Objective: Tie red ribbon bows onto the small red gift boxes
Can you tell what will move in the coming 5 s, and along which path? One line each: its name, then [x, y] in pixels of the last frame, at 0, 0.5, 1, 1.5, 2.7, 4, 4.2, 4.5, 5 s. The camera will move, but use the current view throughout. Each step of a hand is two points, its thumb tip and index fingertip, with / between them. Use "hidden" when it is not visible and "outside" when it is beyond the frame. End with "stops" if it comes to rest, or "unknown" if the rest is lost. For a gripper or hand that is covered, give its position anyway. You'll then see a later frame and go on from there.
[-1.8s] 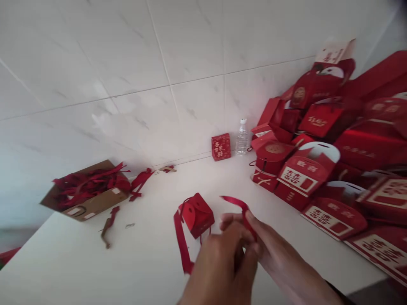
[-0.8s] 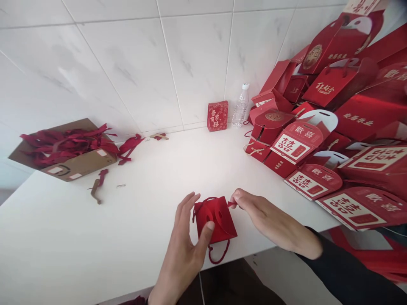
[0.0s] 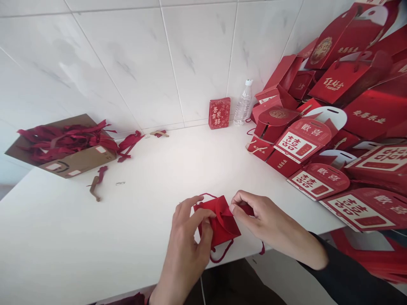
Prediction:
small red gift box with petal flaps: [218, 221] [217, 221] [219, 227] [218, 229] [215, 226] [226, 220] [226, 220] [226, 220] [232, 222]
red satin ribbon: [229, 211] [235, 211] [243, 252] [233, 232] [208, 223] [219, 216] [220, 217] [223, 216] [225, 193]
left hand: [202, 217]/[214, 216] [215, 218]/[221, 215] [207, 213]/[214, 216] [210, 228]/[204, 215] [192, 226]/[194, 223] [204, 211]/[210, 206] [194, 212]/[202, 211] [190, 213]/[202, 210] [233, 208]/[233, 222]
right hand: [231, 205]/[235, 214] [226, 208]/[231, 218] [221, 223]/[209, 206] [216, 208]/[218, 218] [202, 222]/[203, 230] [250, 222]/[243, 218] [246, 221]/[239, 221] [254, 209]/[251, 211] [235, 199]/[219, 183]

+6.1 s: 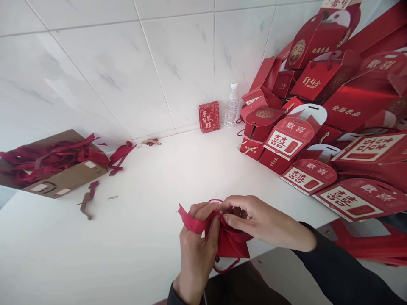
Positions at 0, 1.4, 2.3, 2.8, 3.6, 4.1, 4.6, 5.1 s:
small red gift box with petal flaps: [229, 235] [226, 233] [232, 232] [236, 233] [232, 231] [241, 240] [240, 240] [247, 241]
red satin ribbon: [213, 220] [226, 225] [232, 230] [230, 202] [231, 224] [239, 234] [233, 221] [242, 229]
left hand: [214, 215]/[220, 207] [217, 234]/[223, 222] [202, 221]/[211, 230] [240, 214]/[236, 235] [215, 214]/[201, 204] [214, 229]/[197, 219] [231, 228]/[224, 203] [223, 223]/[223, 223]
right hand: [222, 213]/[216, 219] [242, 200]/[238, 211] [252, 205]/[252, 216] [231, 205]/[234, 215] [247, 205]/[243, 204] [250, 212]/[239, 202] [238, 223]/[236, 229] [261, 214]/[254, 210]

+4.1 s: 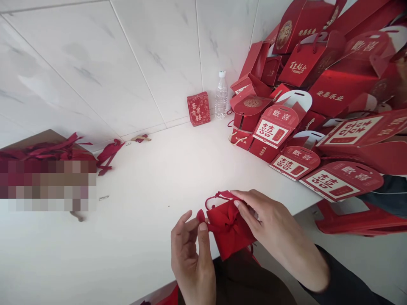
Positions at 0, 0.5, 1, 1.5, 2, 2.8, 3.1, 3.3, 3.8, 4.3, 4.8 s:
small red gift box with petal flaps: [230, 229] [229, 229] [235, 229] [232, 229] [236, 228] [237, 229] [238, 232] stops
red satin ribbon: [227, 224] [221, 212] [230, 219] [225, 214] [229, 218] [228, 222] [229, 213] [229, 217] [234, 221] [236, 225] [232, 223]
left hand: [202, 221]/[187, 212] [219, 218]/[212, 195] [212, 214]/[213, 214] [229, 224]/[232, 215] [228, 218]/[233, 211] [237, 221]/[239, 212] [232, 214]/[238, 218] [229, 211]/[240, 223] [232, 214]/[236, 217] [234, 224]/[234, 227] [225, 220]/[231, 211]
right hand: [238, 202]/[228, 193] [226, 213]/[224, 219] [248, 203]/[241, 200] [229, 215]/[226, 222] [247, 206]/[242, 211] [226, 215]/[228, 222] [234, 208]/[227, 207] [236, 205]/[232, 212] [240, 225]/[226, 205] [241, 225]/[224, 213] [238, 222]/[225, 211]

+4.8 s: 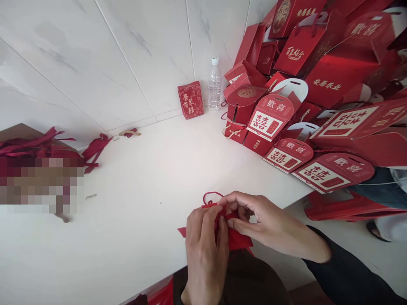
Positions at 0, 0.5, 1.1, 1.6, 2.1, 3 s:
red satin ribbon: [224, 219] [223, 216] [225, 219] [226, 224] [225, 227] [226, 236]
left hand: [216, 217]/[222, 208] [213, 221]/[208, 226] [206, 237]/[212, 243] [207, 248]/[214, 257] [221, 251]/[217, 251] [205, 269]/[189, 230]
right hand: [230, 219]/[216, 207] [228, 210]/[229, 219] [236, 206]/[241, 214] [243, 202]/[244, 211] [240, 205]/[241, 209] [245, 201]/[238, 198]

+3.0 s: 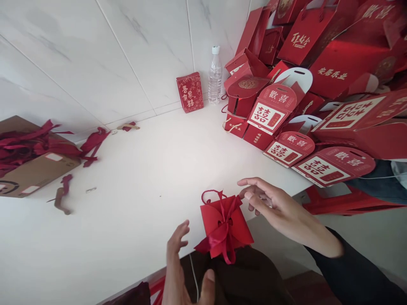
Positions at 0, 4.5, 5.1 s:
small red gift box with rounded flaps: [245, 96] hidden [170, 185]
red satin ribbon: hidden outside [76, 166]
left hand: [204, 258]/[187, 222] [13, 170]/[1, 165] unknown

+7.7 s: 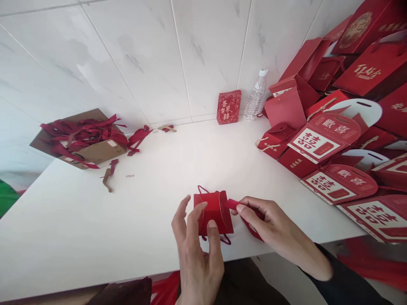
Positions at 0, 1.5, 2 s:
red satin ribbon: [245, 217] [240, 221] [215, 208]
left hand: [210, 221]/[205, 203] [202, 208]/[208, 212] [194, 216]/[187, 210]
right hand: [235, 206]/[243, 224] [219, 199]/[213, 189] [207, 202]/[207, 207]

